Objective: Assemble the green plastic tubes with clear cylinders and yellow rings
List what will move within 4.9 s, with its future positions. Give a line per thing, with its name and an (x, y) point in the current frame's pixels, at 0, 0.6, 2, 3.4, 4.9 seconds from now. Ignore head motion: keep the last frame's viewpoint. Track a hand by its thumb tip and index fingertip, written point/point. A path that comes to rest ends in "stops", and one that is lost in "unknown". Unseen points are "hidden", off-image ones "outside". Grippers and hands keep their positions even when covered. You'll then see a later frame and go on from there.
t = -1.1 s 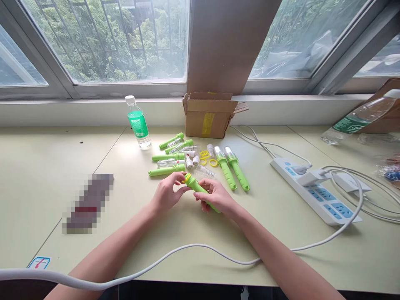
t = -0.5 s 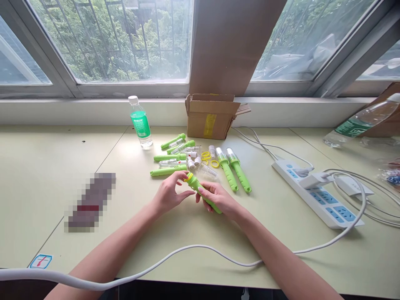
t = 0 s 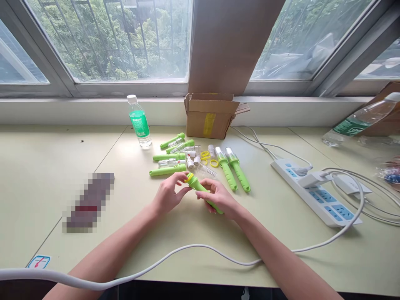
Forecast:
right hand: (196, 193)/(199, 190) (199, 189)/(197, 198) (194, 194)/(200, 192) (197, 192)/(198, 191) (198, 187)/(198, 199)

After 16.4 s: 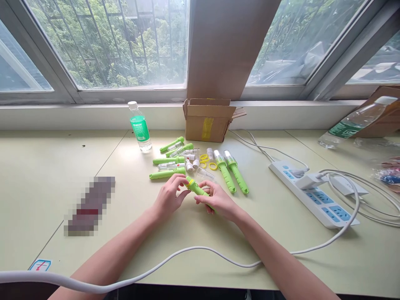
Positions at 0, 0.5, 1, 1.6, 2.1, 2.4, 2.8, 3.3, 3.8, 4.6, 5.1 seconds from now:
right hand: (195, 196)/(198, 192) (197, 192)/(197, 196) (198, 192)/(197, 194) (195, 197)/(199, 194) (196, 196)/(198, 192) (198, 192)/(196, 194) (195, 196)/(198, 192) (197, 191)/(197, 196) (199, 188)/(199, 200) (204, 181)/(200, 189) (204, 181)/(200, 189)

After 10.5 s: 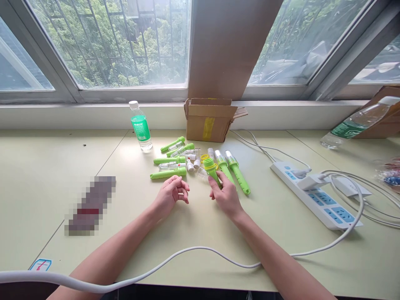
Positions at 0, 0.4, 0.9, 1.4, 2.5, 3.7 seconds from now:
left hand: (183, 178)/(181, 185) (179, 181)/(178, 185) (176, 185)/(176, 187) (176, 186)/(175, 188) (184, 208)/(182, 208) (186, 221)/(187, 223)

